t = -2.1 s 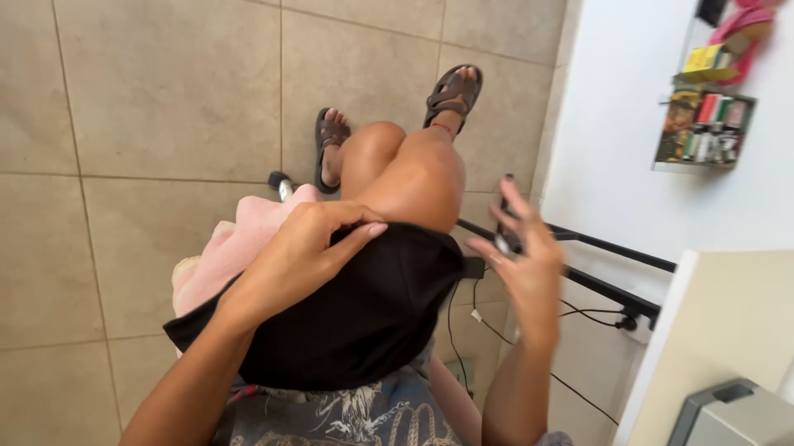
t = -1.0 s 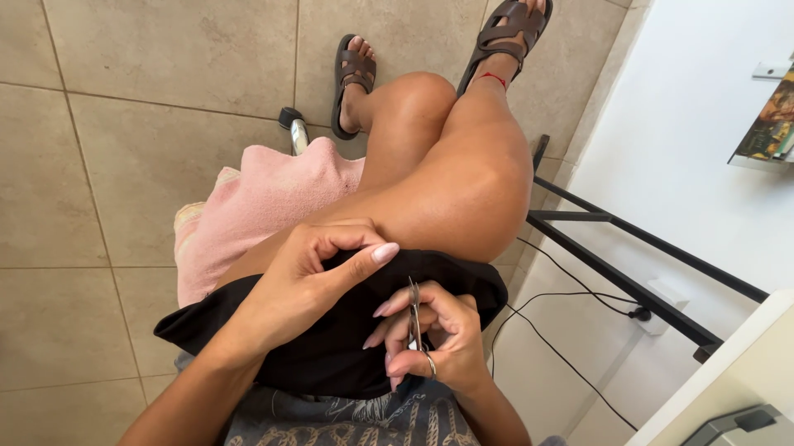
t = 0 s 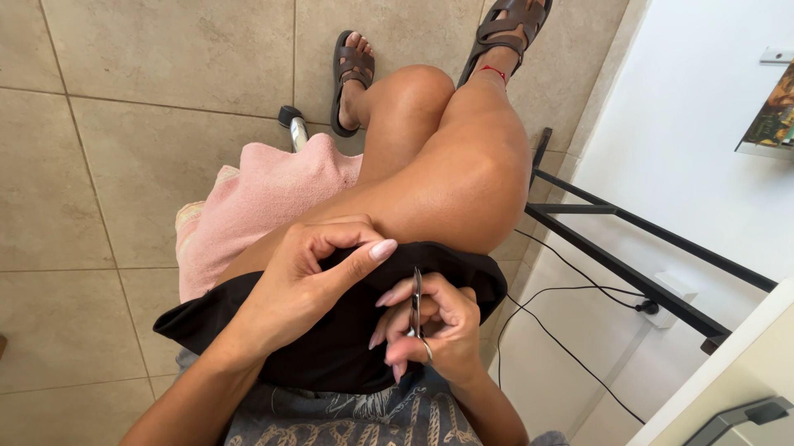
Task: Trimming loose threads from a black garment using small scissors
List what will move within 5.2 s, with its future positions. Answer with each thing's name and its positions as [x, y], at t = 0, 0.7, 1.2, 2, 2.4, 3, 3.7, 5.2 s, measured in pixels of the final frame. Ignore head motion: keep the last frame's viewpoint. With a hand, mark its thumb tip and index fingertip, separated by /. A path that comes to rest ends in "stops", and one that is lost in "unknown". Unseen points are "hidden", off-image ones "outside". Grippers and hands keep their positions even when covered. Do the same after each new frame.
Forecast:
black garment: [333, 337] [334, 341] [334, 341] [335, 342] [335, 342] [333, 346] [333, 347] [347, 356]
left hand: [391, 244]/[381, 283] [394, 248]/[386, 285] [393, 246]/[386, 280] [393, 248]/[390, 281] [395, 247]/[385, 285] [395, 248]/[390, 279] [397, 251]/[389, 284] [407, 275]/[408, 283]
right hand: [388, 353]/[389, 306] [386, 340]/[389, 302] [405, 360]/[394, 306] [409, 350]/[404, 301] [383, 356]/[382, 308] [384, 359]/[386, 310] [389, 353]/[385, 306] [421, 360]/[403, 314]

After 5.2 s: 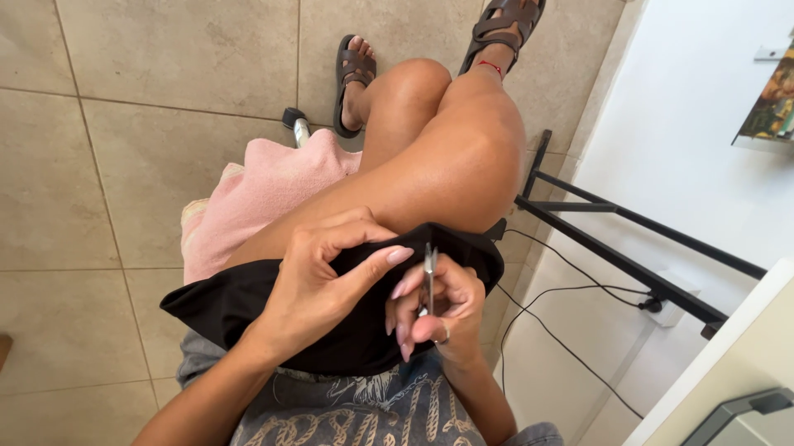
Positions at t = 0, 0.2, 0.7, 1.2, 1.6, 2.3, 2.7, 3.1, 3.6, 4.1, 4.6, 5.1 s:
black garment: [347, 328] [350, 328] [350, 330] [349, 332] [348, 332] [349, 332] [348, 332] [348, 333] [349, 333] [366, 335] [359, 364] [357, 365]
small metal scissors: [428, 290] [460, 298] [429, 307] [433, 302] [429, 306] [429, 303] [427, 310] [425, 307] [453, 296] [485, 294] [568, 347] [586, 378]
left hand: [405, 250]/[407, 259] [405, 247]/[403, 258] [401, 247]/[410, 258] [401, 251]/[412, 260] [402, 248]/[413, 260] [401, 249]/[413, 259] [401, 249]/[410, 262] [402, 251]/[407, 266] [400, 251]/[405, 264] [394, 280]/[415, 283] [340, 360]/[343, 371] [365, 389]/[364, 396]
right hand: [419, 332]/[403, 293] [460, 342]/[436, 304] [441, 354]/[392, 304] [449, 348]/[397, 300] [443, 349]/[392, 304] [443, 343]/[390, 302] [434, 359]/[388, 309] [433, 351]/[388, 306] [466, 337]/[426, 297] [438, 277]/[472, 275] [517, 331]/[541, 324] [537, 365]/[561, 353]

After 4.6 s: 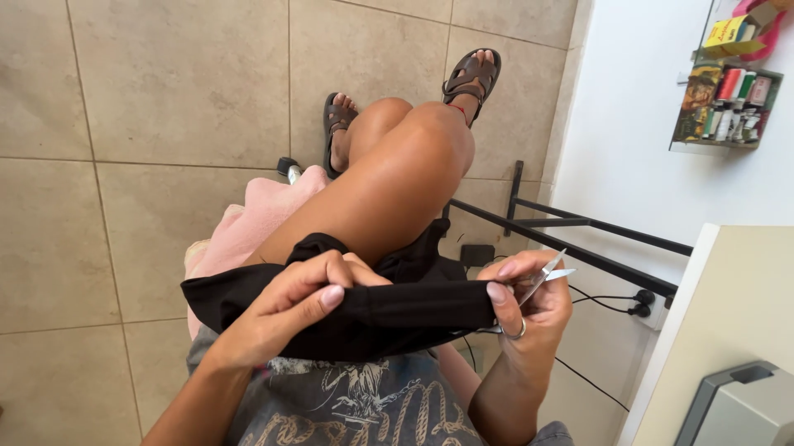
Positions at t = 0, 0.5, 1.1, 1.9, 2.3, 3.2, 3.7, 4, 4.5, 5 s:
black garment: [354, 310] [353, 314] [346, 286] [338, 285] [315, 286] [317, 280] stops
small metal scissors: [533, 290] [550, 311] [559, 325] [543, 302] [460, 286] [442, 381] [443, 377] [441, 373] [432, 373] [428, 371]
left hand: [336, 288]/[340, 306] [359, 318]/[360, 335] [398, 335]/[408, 343] [408, 361]/[409, 354] [413, 351]/[403, 352] [411, 343]/[418, 346] stops
right hand: [490, 283]/[510, 275] [508, 307]/[528, 296] [523, 317]/[543, 304] [507, 293]/[530, 282] [426, 286]/[436, 273] [458, 428]/[400, 380] [463, 409]/[402, 377] [461, 411]/[398, 377] [440, 423]/[397, 380] [424, 417]/[394, 376]

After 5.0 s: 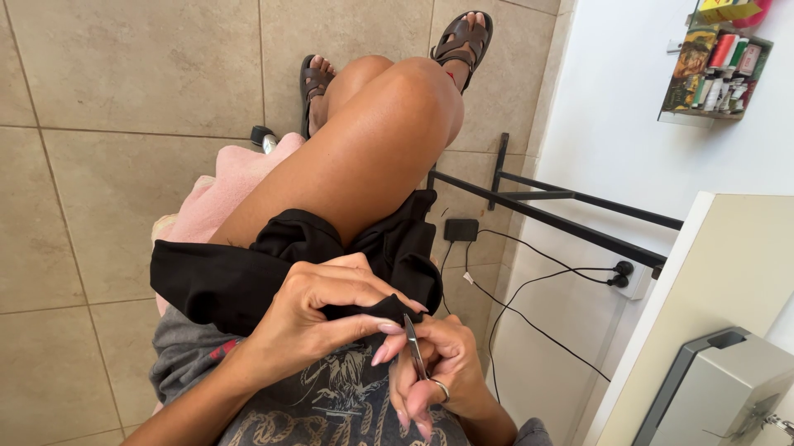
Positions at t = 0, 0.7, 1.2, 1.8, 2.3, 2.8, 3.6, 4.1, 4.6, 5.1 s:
small metal scissors: [417, 354] [417, 347] [435, 380] [433, 365] [432, 363] [432, 360] [430, 357] [428, 363] [445, 378] [437, 378]
left hand: [396, 324]/[403, 331] [404, 327]/[408, 328] [396, 322]/[407, 319] [401, 331]/[408, 322] [401, 336]/[402, 322] [401, 336]/[403, 323] [401, 335]/[399, 328] [401, 341]/[397, 326] [403, 352]/[411, 331] [401, 339]/[407, 337]
right hand: [414, 405]/[380, 361] [410, 393]/[389, 367] [466, 432]/[383, 372] [462, 411]/[388, 372] [460, 409]/[387, 370] [455, 411]/[389, 373] [455, 406]/[391, 372] [453, 410]/[389, 378] [467, 437]/[404, 391] [465, 429]/[395, 393]

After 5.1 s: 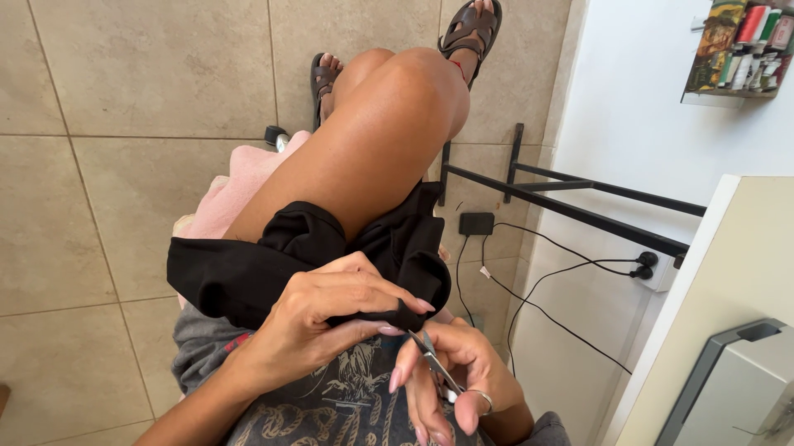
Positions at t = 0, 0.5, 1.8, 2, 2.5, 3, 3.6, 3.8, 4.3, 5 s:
small metal scissors: [439, 369] [437, 365] [436, 363] [436, 360] [434, 357] [452, 360] [438, 366] [439, 364] [440, 362] [441, 358]
left hand: [401, 330]/[407, 328] [400, 330]/[407, 325] [394, 322]/[403, 322] [392, 316]/[402, 321] [391, 314]/[404, 319] [381, 312]/[393, 312] [393, 322]/[389, 312] [395, 322]/[396, 312] [391, 323]/[402, 317] [396, 329]/[408, 317]
right hand: [466, 420]/[398, 384] [467, 407]/[396, 381] [466, 409]/[397, 382] [465, 406]/[396, 379] [464, 396]/[395, 372] [481, 406]/[415, 378] [465, 419]/[400, 384] [461, 416]/[399, 378] [464, 415]/[402, 377] [464, 409]/[402, 373]

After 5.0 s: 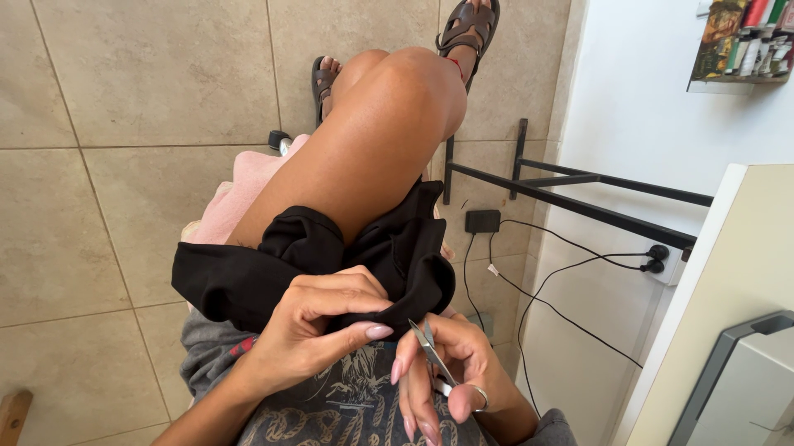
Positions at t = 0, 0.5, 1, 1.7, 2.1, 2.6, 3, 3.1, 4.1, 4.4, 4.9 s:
small metal scissors: [435, 359] [428, 354] [428, 347] [437, 360] [438, 362] [437, 360] [442, 359] [452, 355] [437, 362] [437, 363] [470, 289]
left hand: [390, 332]/[402, 319] [395, 335]/[404, 323] [396, 337]/[406, 325] [394, 331]/[403, 319] [393, 333]/[405, 319] [393, 336]/[405, 325] [395, 339]/[405, 326] [396, 340]/[405, 326] [396, 336]/[404, 322] [395, 338]/[404, 326] [399, 346]/[400, 328]
right hand: [457, 410]/[398, 375] [428, 412]/[400, 372] [427, 399]/[406, 366] [455, 405]/[405, 378] [458, 410]/[409, 384] [461, 404]/[410, 382] [468, 405]/[416, 382] [475, 406]/[423, 379] [454, 402]/[411, 382] [454, 405]/[411, 384] [440, 314]/[452, 294]

